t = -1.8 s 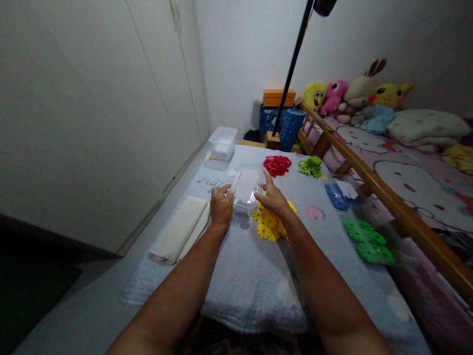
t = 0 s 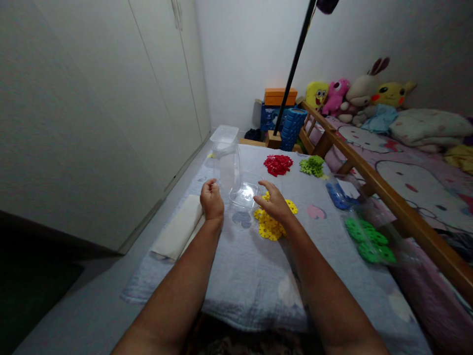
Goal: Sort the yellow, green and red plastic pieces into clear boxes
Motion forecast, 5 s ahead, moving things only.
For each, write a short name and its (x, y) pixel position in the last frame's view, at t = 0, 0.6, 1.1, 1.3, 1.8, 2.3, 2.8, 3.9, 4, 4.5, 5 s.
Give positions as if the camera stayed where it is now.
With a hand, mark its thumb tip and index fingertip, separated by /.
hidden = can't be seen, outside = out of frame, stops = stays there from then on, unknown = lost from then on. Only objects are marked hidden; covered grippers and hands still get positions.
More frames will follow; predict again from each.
clear lid with white label: (228, 172) (212, 177) (219, 182) stops
yellow plastic snowflake piece: hidden hidden hidden hidden hidden hidden hidden hidden hidden (279, 207) (256, 212)
left hand: (214, 186)/(215, 181) (201, 181)/(196, 177) (213, 186)/(207, 177) (215, 188)/(208, 178) (226, 189)/(231, 180) (252, 208)/(250, 209) (249, 206)/(248, 207) (236, 196)/(233, 190) (235, 197)/(232, 190) (237, 197)/(235, 192) (237, 200)/(235, 193)
right hand: (254, 198)/(255, 183) (256, 208)/(253, 208) (258, 208)/(254, 205) (265, 205)/(260, 200) (261, 205)/(260, 199) (270, 208)/(266, 204) (255, 228)/(254, 218) (279, 218)/(278, 213) (280, 214)/(278, 212) (280, 206)/(276, 208) (262, 212)/(259, 213)

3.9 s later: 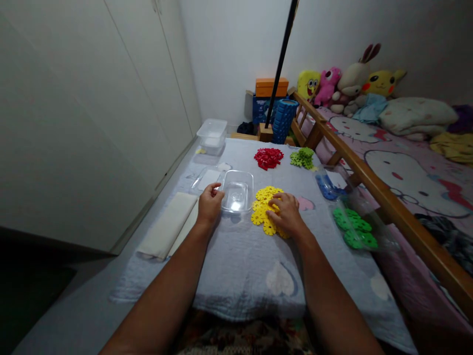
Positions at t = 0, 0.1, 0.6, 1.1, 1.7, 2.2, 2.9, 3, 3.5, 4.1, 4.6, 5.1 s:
yellow plastic snowflake piece: hidden hidden (268, 200) (244, 206) (240, 208) (240, 208) (240, 208) (240, 208) hidden hidden hidden hidden
yellow plastic snowflake piece: hidden hidden hidden hidden hidden hidden (252, 202) (245, 201) (239, 208) stops
yellow plastic snowflake piece: hidden hidden hidden hidden hidden hidden hidden hidden hidden hidden (278, 201) (254, 203)
right hand: (269, 211)/(268, 206) (270, 207)/(269, 206) (269, 199)/(265, 202) (251, 206)/(248, 207) (261, 199)/(257, 198) (283, 204)/(284, 197) (256, 201)/(255, 201) (251, 200)/(249, 201) (242, 205)/(237, 209) (278, 204)/(277, 199) (281, 201)/(278, 200) (258, 199)/(259, 201)

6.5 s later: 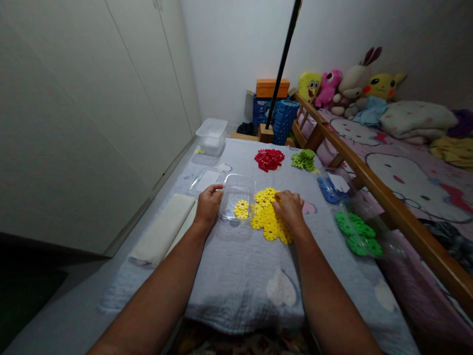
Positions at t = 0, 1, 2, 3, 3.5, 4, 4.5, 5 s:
yellow plastic snowflake piece: (273, 200) (242, 207) (241, 207) hidden hidden hidden hidden hidden
yellow plastic snowflake piece: hidden hidden hidden (256, 195) (244, 205) stops
right hand: (275, 202)/(274, 199) (246, 206)/(244, 208) (263, 204)/(262, 201) (262, 194)/(258, 197) (249, 202)/(246, 204) (258, 201)/(255, 190) (257, 202)/(255, 203) (270, 189)/(266, 190)

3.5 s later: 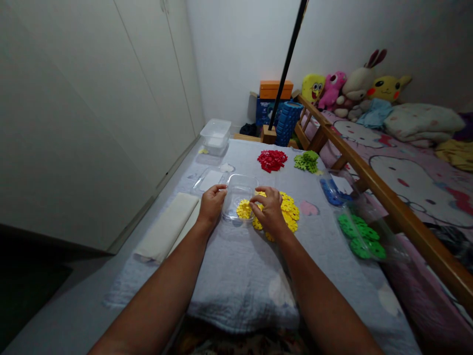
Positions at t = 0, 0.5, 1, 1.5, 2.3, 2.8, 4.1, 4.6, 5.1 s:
yellow plastic snowflake piece: hidden hidden hidden (268, 191) (244, 204) (245, 202) (245, 202) hidden hidden
yellow plastic snowflake piece: hidden hidden hidden hidden hidden hidden (262, 192) (241, 207) (238, 212)
right hand: (252, 203)/(249, 204) (260, 201)/(258, 191) (259, 202)/(258, 204) (273, 189)/(269, 191) (248, 205)/(243, 206) (262, 206)/(260, 204) (268, 193)/(267, 197) (245, 205)/(243, 207) (255, 200)/(251, 198)

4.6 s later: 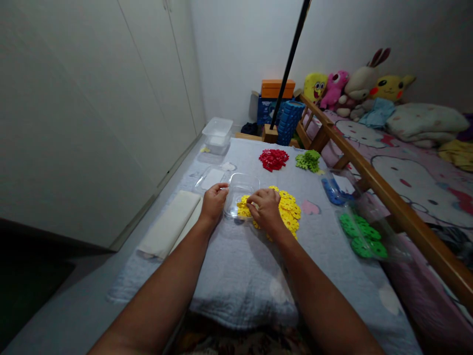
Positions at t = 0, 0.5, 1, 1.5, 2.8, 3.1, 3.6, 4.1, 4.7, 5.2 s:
yellow plastic snowflake piece: hidden hidden hidden (265, 198) (242, 204) (236, 206) stops
right hand: (247, 203)/(245, 205) (257, 198)/(253, 197) (274, 201)/(274, 194) (267, 200)/(265, 196) (249, 203)/(244, 206) (257, 199)/(252, 198) (268, 205)/(265, 203) (266, 207)/(264, 205) (267, 201)/(266, 202) (269, 192)/(268, 194)

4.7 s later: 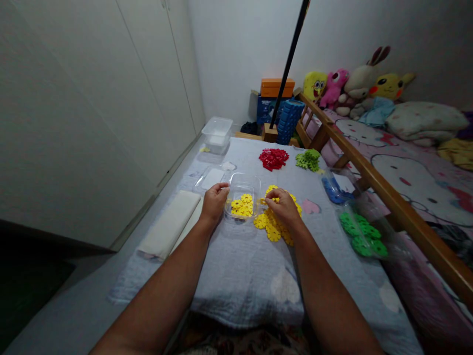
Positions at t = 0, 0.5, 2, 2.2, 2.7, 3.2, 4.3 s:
yellow plastic snowflake piece: (263, 201) (262, 192) (238, 205) (238, 205) hidden hidden hidden
right hand: (268, 200)/(267, 202) (269, 191)/(269, 194) (251, 203)/(243, 194) (266, 198)/(258, 192) (275, 204)/(273, 201) (274, 208)/(275, 203) (274, 199)/(278, 201)

